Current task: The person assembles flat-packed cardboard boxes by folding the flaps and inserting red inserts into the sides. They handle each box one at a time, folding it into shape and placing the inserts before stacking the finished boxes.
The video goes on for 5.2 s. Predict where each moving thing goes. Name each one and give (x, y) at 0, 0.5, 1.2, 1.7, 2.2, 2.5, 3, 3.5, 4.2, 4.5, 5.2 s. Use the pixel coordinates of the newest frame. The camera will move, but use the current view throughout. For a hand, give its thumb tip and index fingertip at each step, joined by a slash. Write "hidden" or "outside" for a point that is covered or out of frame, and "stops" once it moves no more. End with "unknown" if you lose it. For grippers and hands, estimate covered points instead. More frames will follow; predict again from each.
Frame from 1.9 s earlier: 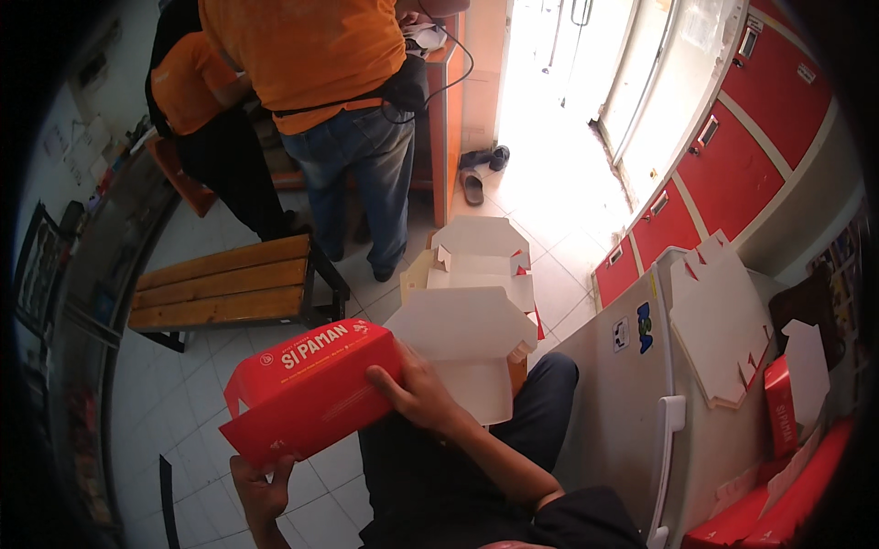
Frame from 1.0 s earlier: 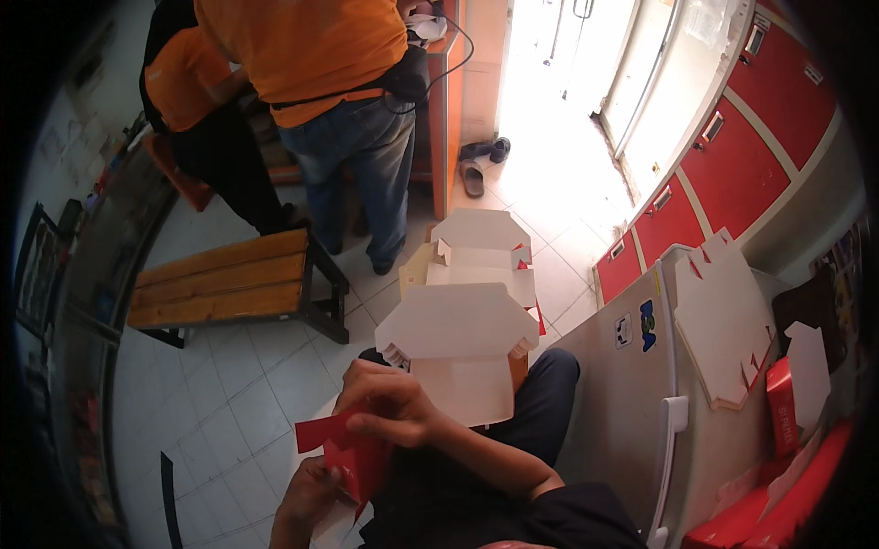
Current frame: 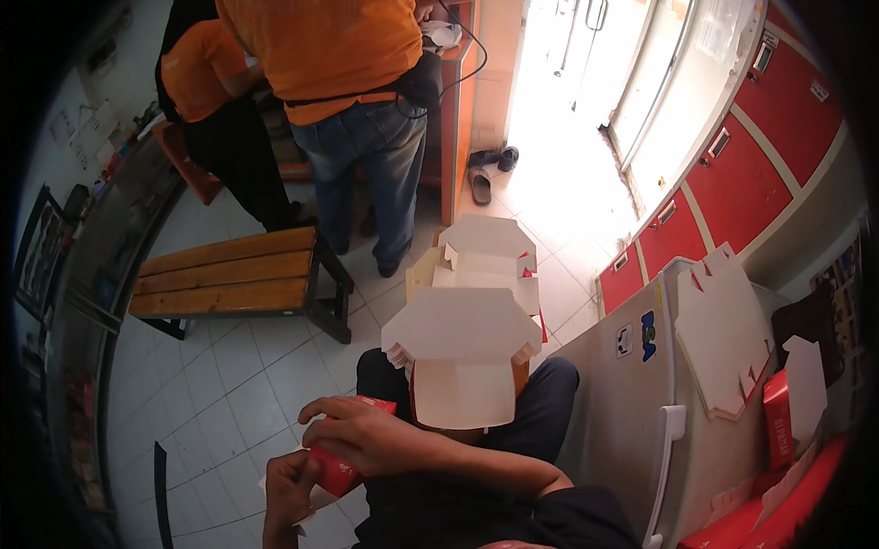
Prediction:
red and white cardboard box: (334, 460) (353, 472) (306, 384) (315, 387) (341, 374) (420, 445) (401, 381) (422, 420) (471, 354) (469, 363) (468, 363)
left hand: (318, 459)/(328, 464) (338, 476)/(344, 471) (290, 417)/(299, 388) (292, 416)/(310, 383) (347, 419)/(367, 393) (199, 444)/(258, 448) (364, 442)/(363, 395) (402, 467)/(404, 420) (414, 423)/(414, 414) (431, 440)/(427, 428) (425, 439)/(425, 432)
right hand: (326, 447)/(310, 439) (323, 464)/(311, 457) (348, 429)/(338, 399) (365, 434)/(345, 413) (369, 422)/(382, 398) (418, 436)/(415, 395) (522, 359)/(463, 348) (477, 359)/(476, 329) (521, 373)/(530, 365) (530, 371)/(537, 340) (524, 368)/(535, 342)

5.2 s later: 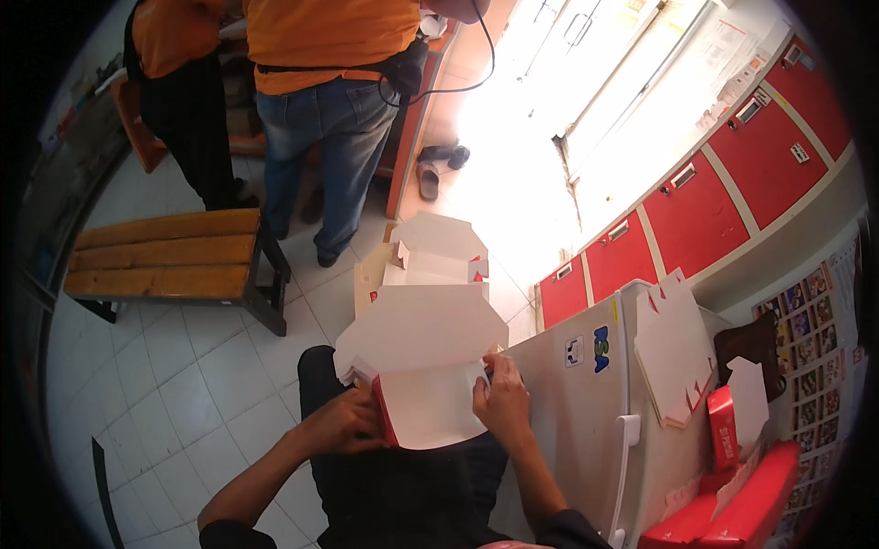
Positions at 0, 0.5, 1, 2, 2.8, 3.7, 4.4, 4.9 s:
red and white cardboard box: hidden hidden hidden hidden hidden hidden (441, 241) (354, 333)
left hand: (382, 448)/(382, 441) (384, 448)/(379, 423) (382, 443)/(374, 400) (398, 447)/(383, 397) (389, 453)/(377, 416) (392, 441)/(380, 405) (391, 435)/(378, 404) (239, 349)/(272, 318)
right hand: (481, 377)/(493, 351) (393, 457)/(399, 444) (381, 414)/(389, 410) (479, 365)/(472, 365) (499, 330)/(492, 331) (456, 316)/(453, 309) (483, 248)/(479, 244) (416, 395)/(402, 383)

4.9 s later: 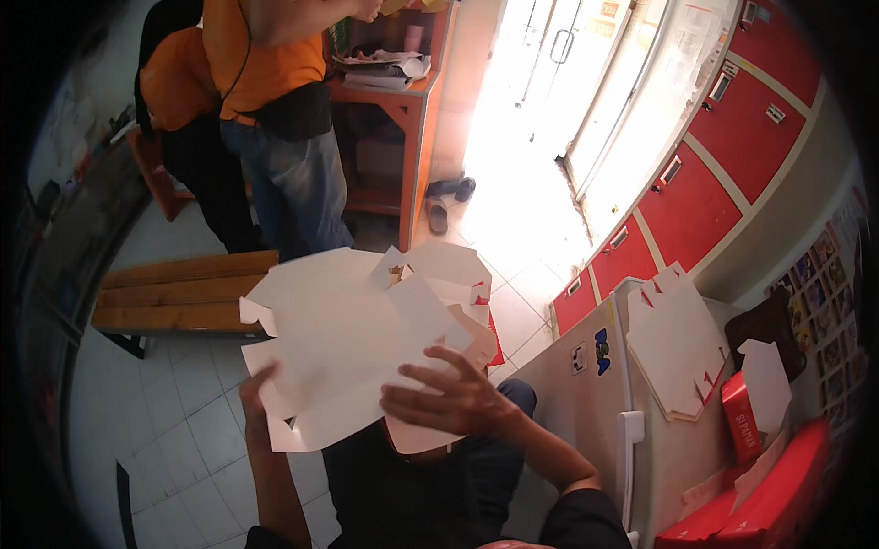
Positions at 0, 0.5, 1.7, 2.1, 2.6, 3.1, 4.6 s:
red and white cardboard box: (354, 346) (250, 380) (246, 387) (287, 413) (312, 485) (317, 500) (410, 419)
left hand: (257, 362)/(287, 339) (273, 404)/(249, 381) (253, 428)/(264, 393) (276, 459)/(288, 453) (286, 476)/(274, 445) (259, 486)/(273, 431) (401, 474)/(412, 455)
right hand: (410, 397)/(395, 385) (332, 402)/(314, 366) (312, 427)/(303, 399) (304, 431)/(285, 400) (315, 479)/(305, 458) (349, 488)/(341, 440) (446, 471)/(449, 445)

